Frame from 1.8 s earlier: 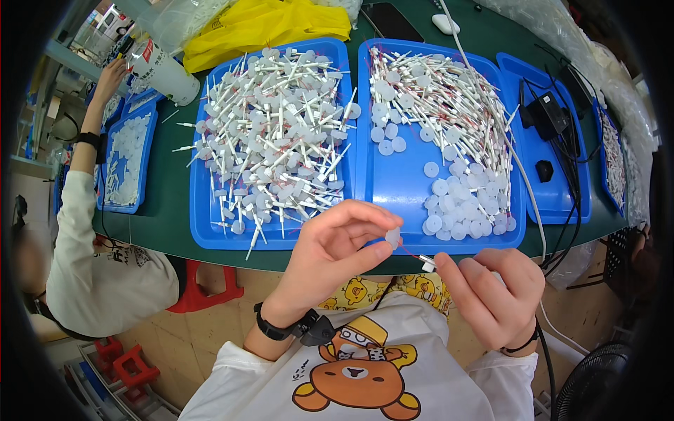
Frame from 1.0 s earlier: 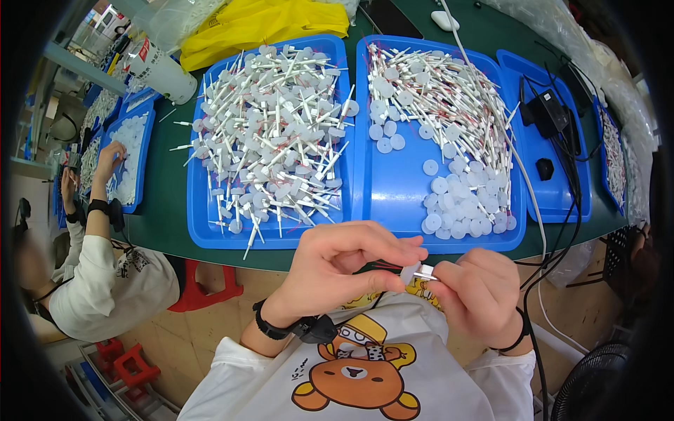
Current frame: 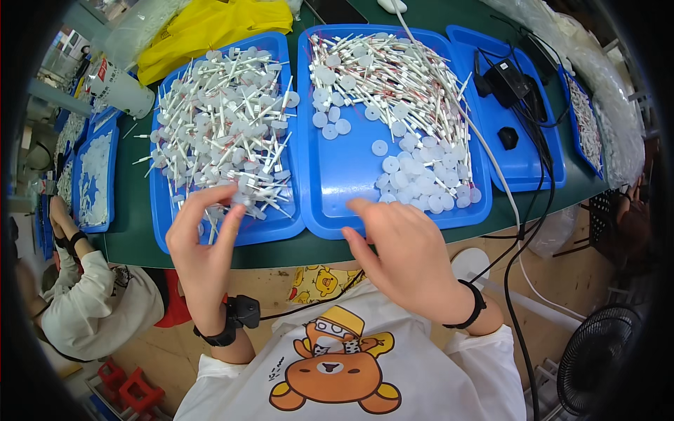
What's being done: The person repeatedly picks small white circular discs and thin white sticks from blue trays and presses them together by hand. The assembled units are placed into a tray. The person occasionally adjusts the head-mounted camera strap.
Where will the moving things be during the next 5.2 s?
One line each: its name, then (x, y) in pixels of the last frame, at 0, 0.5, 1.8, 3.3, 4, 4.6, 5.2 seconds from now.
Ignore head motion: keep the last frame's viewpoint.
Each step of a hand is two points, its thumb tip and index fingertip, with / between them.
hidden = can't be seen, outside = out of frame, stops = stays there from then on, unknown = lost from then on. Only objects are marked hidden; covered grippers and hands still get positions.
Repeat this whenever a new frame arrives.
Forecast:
left hand: (243, 210)/(234, 195) (300, 240)/(299, 212) (429, 320)/(438, 297) (414, 307)/(417, 300) (392, 205)/(396, 181) (386, 189)/(386, 176) (358, 193)/(367, 178)
right hand: (353, 235)/(349, 223) (337, 291)/(339, 290) (329, 288)/(329, 285) (337, 337)/(327, 312) (428, 137)/(438, 111) (384, 90)/(385, 86) (409, 81)/(411, 76)

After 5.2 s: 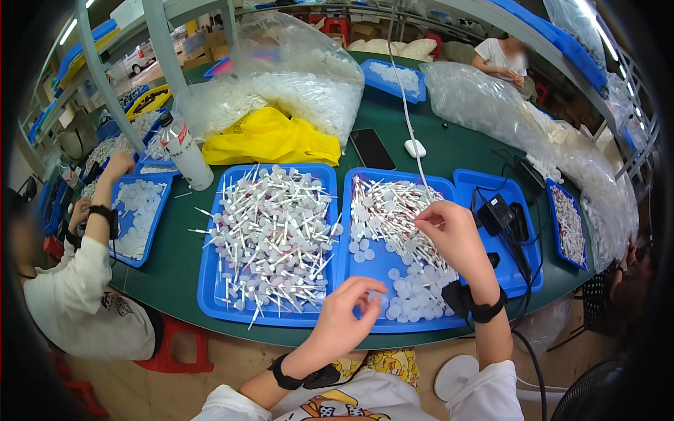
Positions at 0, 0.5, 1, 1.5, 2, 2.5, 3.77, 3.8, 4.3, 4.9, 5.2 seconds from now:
small white plastic disc: (375, 299) hidden hidden hidden (361, 313) (361, 313) (374, 320) (374, 321) (380, 330) (387, 340) (387, 343)
thin white stick with red wires: (417, 230) (394, 293) (386, 305) (381, 305) (420, 309) (417, 324) (419, 331) (421, 327) (414, 335) (401, 340) (398, 344)
left hand: (374, 301)/(382, 292) (387, 305)/(387, 298) (382, 316)/(381, 308) (378, 316)/(380, 308) (373, 322)/(378, 289) (370, 320)/(367, 302) (371, 338)/(379, 307) (370, 338)/(379, 307) (376, 345)/(383, 319) (382, 349)/(387, 331) (379, 352)/(387, 331)
right hand: (419, 225)/(422, 220) (407, 276)/(406, 261) (400, 288)/(398, 270) (383, 313)/(378, 296) (421, 303)/(417, 297) (402, 328)/(406, 312) (406, 340)/(406, 318) (408, 340)/(406, 318) (407, 347)/(400, 326) (395, 347)/(400, 332) (394, 346)/(394, 341)

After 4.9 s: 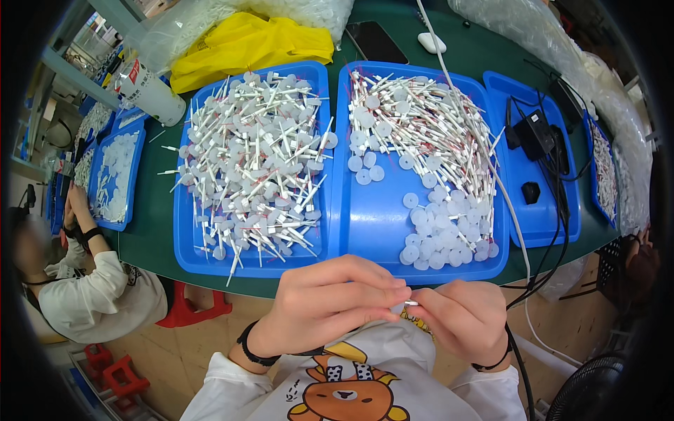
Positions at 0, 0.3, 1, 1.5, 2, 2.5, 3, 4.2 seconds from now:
small white plastic disc: (398, 306) (397, 310) (347, 284) hidden hidden hidden hidden hidden
thin white stick with red wires: (418, 304) (412, 312) (378, 279) hidden hidden hidden hidden hidden
small white plastic disc: hidden hidden hidden hidden (411, 250) (376, 256) (383, 258) (383, 278)
left hand: (391, 317)/(398, 294) (387, 321)/(399, 296) (341, 289)/(336, 267) (376, 261)/(379, 240) (408, 266)/(412, 254) (383, 265)/(381, 249) (391, 266)/(388, 250) (371, 294)/(374, 259)
right hand: (409, 311)/(417, 294) (408, 313)/(407, 305) (430, 278)/(424, 260) (461, 238)/(466, 231) (446, 194)/(449, 185) (423, 183)/(433, 176) (388, 152)/(399, 146) (409, 310)/(419, 300)

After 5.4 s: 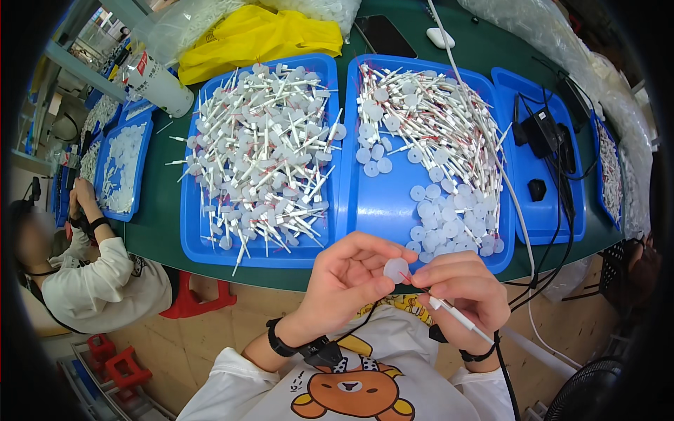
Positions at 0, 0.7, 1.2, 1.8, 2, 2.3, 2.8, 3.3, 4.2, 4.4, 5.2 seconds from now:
small white plastic disc: (396, 270) (406, 287) (404, 290) (395, 307) (395, 314) (400, 317) (275, 229) hidden hidden hidden hidden
thin white stick with red wires: (460, 318) (450, 308) (420, 292) (412, 308) (417, 317) (411, 319) (296, 224) hidden hidden hidden hidden
small white plastic disc: (413, 247) (413, 247) (413, 247) (413, 247) (413, 247) (413, 247) (413, 247) (412, 243) (410, 236) (395, 241) (383, 221)
left hand: (385, 288)/(392, 254) (398, 311)/(406, 275) (397, 311)/(404, 275) (391, 318)/(395, 296) (389, 324)/(395, 300) (392, 323)/(399, 303) (283, 242)/(266, 223) (406, 264)/(411, 250) (404, 246)/(410, 236) (402, 250)/(404, 236) (385, 235)/(384, 205)
right hand: (408, 307)/(426, 288) (412, 302)/(419, 285) (427, 310)/(426, 285) (412, 318)/(419, 296) (413, 325)/(409, 309) (414, 315)/(401, 324) (440, 273)/(441, 254) (492, 221)/(495, 215) (448, 171)/(458, 169) (440, 159)/(450, 155) (441, 186)/(445, 172)

